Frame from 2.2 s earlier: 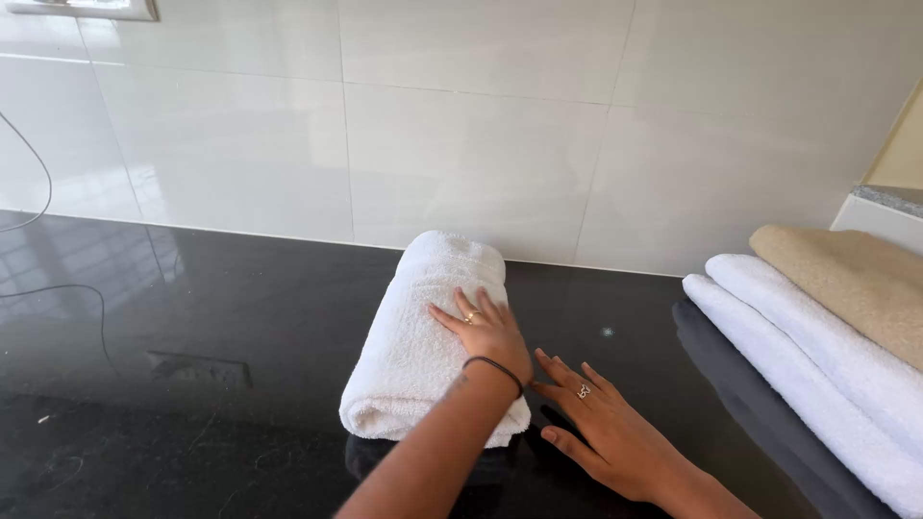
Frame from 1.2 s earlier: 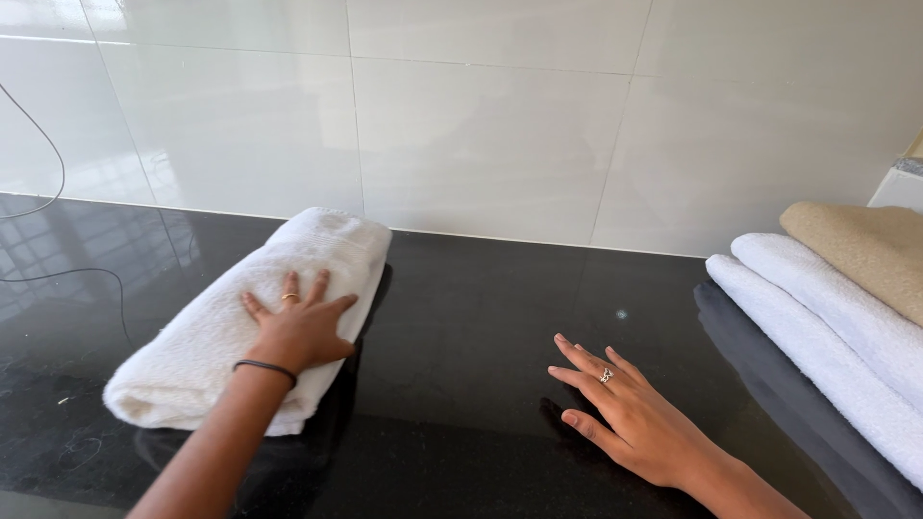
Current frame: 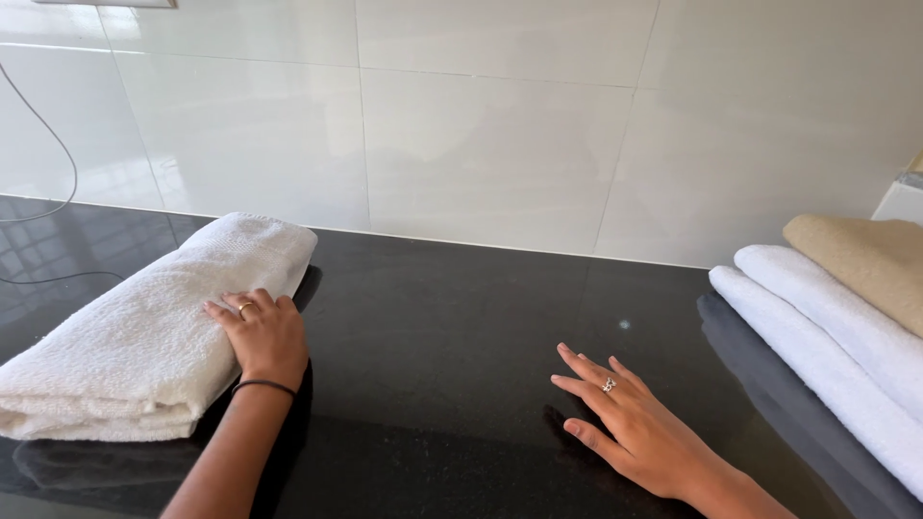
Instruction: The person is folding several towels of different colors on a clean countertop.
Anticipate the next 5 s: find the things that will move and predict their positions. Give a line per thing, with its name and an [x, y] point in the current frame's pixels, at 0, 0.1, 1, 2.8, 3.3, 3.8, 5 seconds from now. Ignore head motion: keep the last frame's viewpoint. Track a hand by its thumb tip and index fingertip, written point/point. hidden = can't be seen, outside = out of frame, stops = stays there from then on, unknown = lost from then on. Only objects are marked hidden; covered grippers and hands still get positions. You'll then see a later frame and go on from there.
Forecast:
folded white towel: [170, 320] [169, 321] [162, 322] [196, 292] stops
beige towel: [877, 267] [877, 267] [877, 267] outside [788, 227] [582, 358] [569, 325]
left hand: [287, 327]/[267, 311] [284, 329]/[268, 315] [296, 316]/[264, 291] [304, 326]/[273, 339] [371, 306]/[345, 299] [425, 324]/[422, 304] [466, 325]/[440, 371]
right hand: [569, 427]/[556, 379] [570, 427]/[554, 375] [566, 427]/[555, 379] outside [751, 294]/[774, 237] [654, 432]/[630, 388] [560, 374]/[551, 340]

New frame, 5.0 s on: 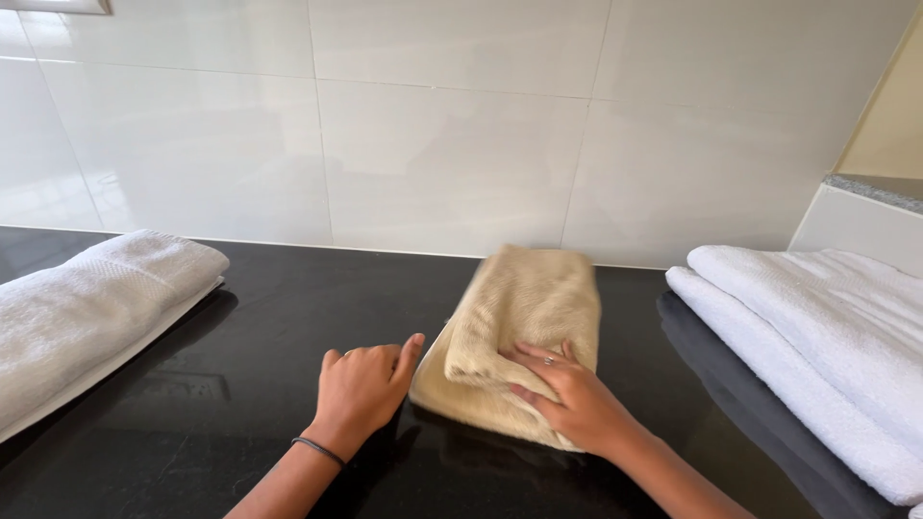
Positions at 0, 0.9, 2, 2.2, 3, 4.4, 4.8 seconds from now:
beige towel: [519, 339] [514, 373] [559, 364] [564, 361] [559, 373] [492, 388] [471, 388]
left hand: [417, 341]/[392, 390] [455, 386]/[411, 396] [421, 382]/[408, 388] [419, 383]/[408, 388] [469, 403]/[417, 381] [384, 345]/[379, 370] [324, 333]/[316, 338]
right hand: [514, 388]/[506, 353] [572, 365]/[540, 356] [568, 387]/[557, 365] [518, 440]/[517, 384] [694, 298]/[681, 314] [591, 362]/[634, 348] [626, 347]/[654, 333]

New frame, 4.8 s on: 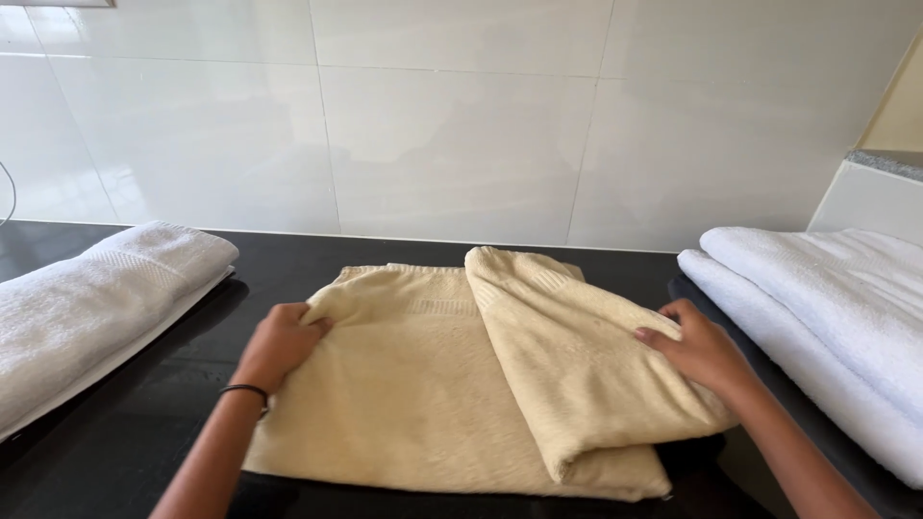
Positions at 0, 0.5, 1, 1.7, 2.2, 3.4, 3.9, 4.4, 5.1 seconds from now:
beige towel: [476, 375] [452, 381] [468, 374] [456, 376] [466, 375] [472, 397] [465, 386] stops
left hand: [329, 320]/[322, 324] [249, 325]/[216, 290] [436, 368]/[420, 324] [439, 337]/[380, 313] [457, 358]/[450, 324] [510, 360]/[439, 383] [476, 331]/[457, 318] [373, 318]/[353, 297] [392, 322]/[374, 296]
right hand: [634, 334]/[663, 320] [701, 355]/[719, 316] [572, 375]/[583, 337] [703, 345]/[711, 337] [712, 347]/[702, 319] [645, 386]/[665, 381] [676, 319]/[704, 337] [689, 321]/[706, 335] [714, 340]/[702, 330]

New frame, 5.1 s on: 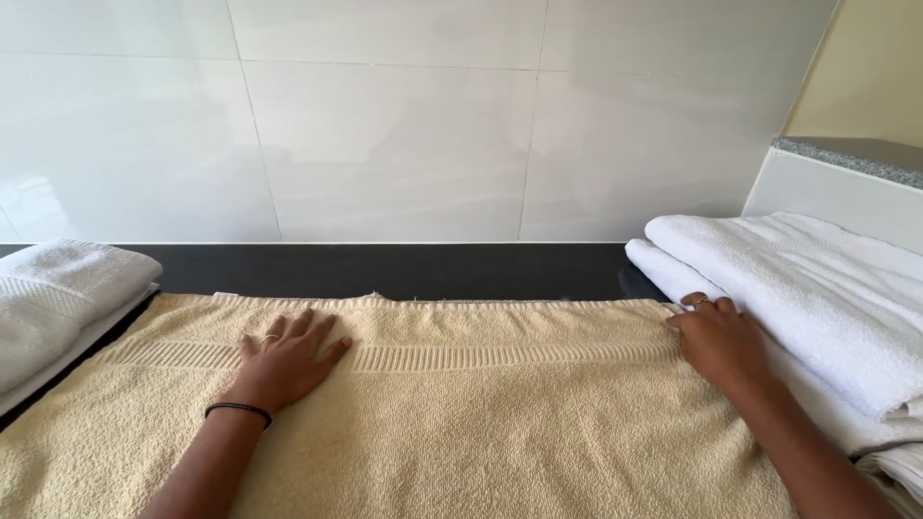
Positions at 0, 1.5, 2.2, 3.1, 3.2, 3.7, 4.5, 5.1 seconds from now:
left hand: [348, 343]/[329, 315] [489, 405]/[468, 356] [365, 345]/[348, 328] [465, 389]/[434, 342] [466, 390]/[435, 343] [468, 390]/[438, 345] [471, 389]/[440, 347] [478, 384]/[446, 341]
right hand: [679, 337]/[667, 327] [525, 426]/[530, 373] [522, 426]/[527, 379] [586, 357]/[589, 325] [597, 354]/[602, 322] [633, 327]/[655, 305] [587, 317]/[587, 295] [624, 331]/[636, 306]

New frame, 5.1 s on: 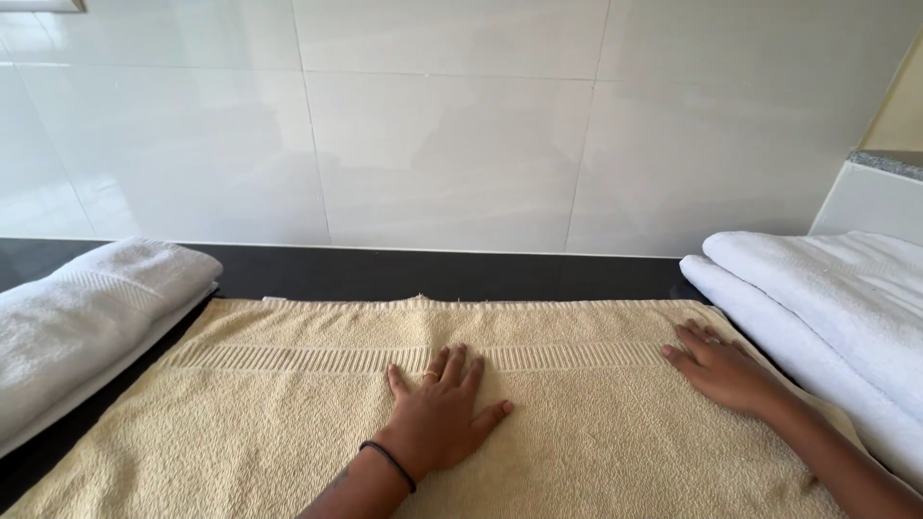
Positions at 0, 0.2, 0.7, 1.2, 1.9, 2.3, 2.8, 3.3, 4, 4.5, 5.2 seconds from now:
beige towel: [461, 411] [461, 411] [439, 403] [435, 409] [435, 406] [437, 410] [437, 410] [437, 410] [430, 410] [402, 416] [394, 415]
left hand: [510, 404]/[477, 355] [507, 401]/[473, 353] [464, 367]/[438, 331] [456, 379]/[440, 347] [555, 481]/[546, 414] [579, 505]/[566, 427] [578, 506]/[571, 433] [578, 505]/[572, 433] [579, 508]/[571, 433] [590, 512]/[579, 432] [580, 509]/[579, 447]
right hand: [666, 353]/[680, 327] [685, 424]/[699, 377] [661, 378]/[657, 345] [767, 405]/[768, 378] [753, 387]/[766, 389] [604, 431]/[603, 384] [670, 391]/[681, 351] [716, 379]/[739, 355] [767, 408]/[788, 387] [658, 428]/[652, 365] outside/[570, 417]

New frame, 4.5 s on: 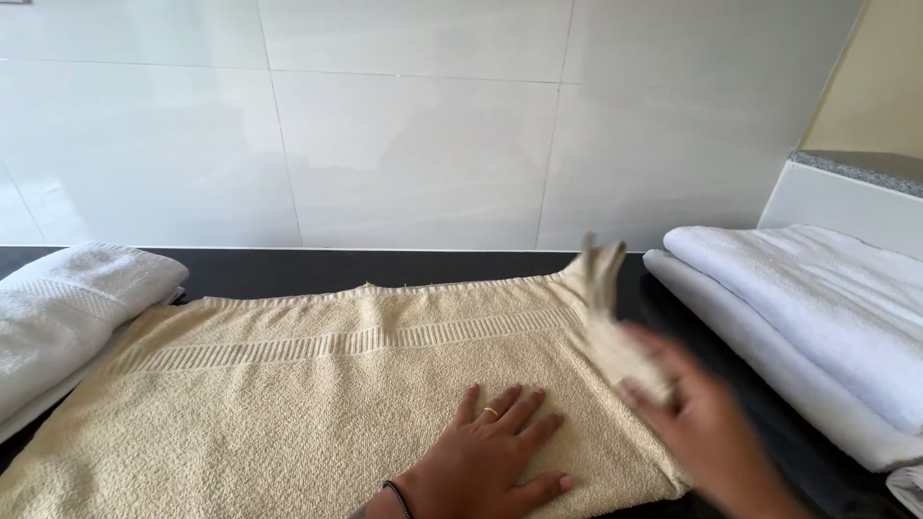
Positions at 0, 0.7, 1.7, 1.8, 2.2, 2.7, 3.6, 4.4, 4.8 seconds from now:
beige towel: [389, 401] [381, 403] [381, 401] [381, 400] [406, 400] [420, 390] stops
left hand: [569, 479]/[557, 410] [560, 479]/[557, 425] outside/[557, 476] [585, 516]/[551, 476] [561, 477]/[546, 423] [516, 434]/[500, 378] [519, 432]/[501, 379] [521, 427]/[500, 372] [521, 425]/[501, 371]
right hand: [627, 402]/[621, 345] [562, 491]/[548, 396] [634, 408]/[641, 382] [629, 405]/[640, 389] [680, 418]/[686, 394] [650, 413]/[655, 358] [539, 302]/[532, 279] [539, 342]/[541, 309] [578, 417]/[577, 362]

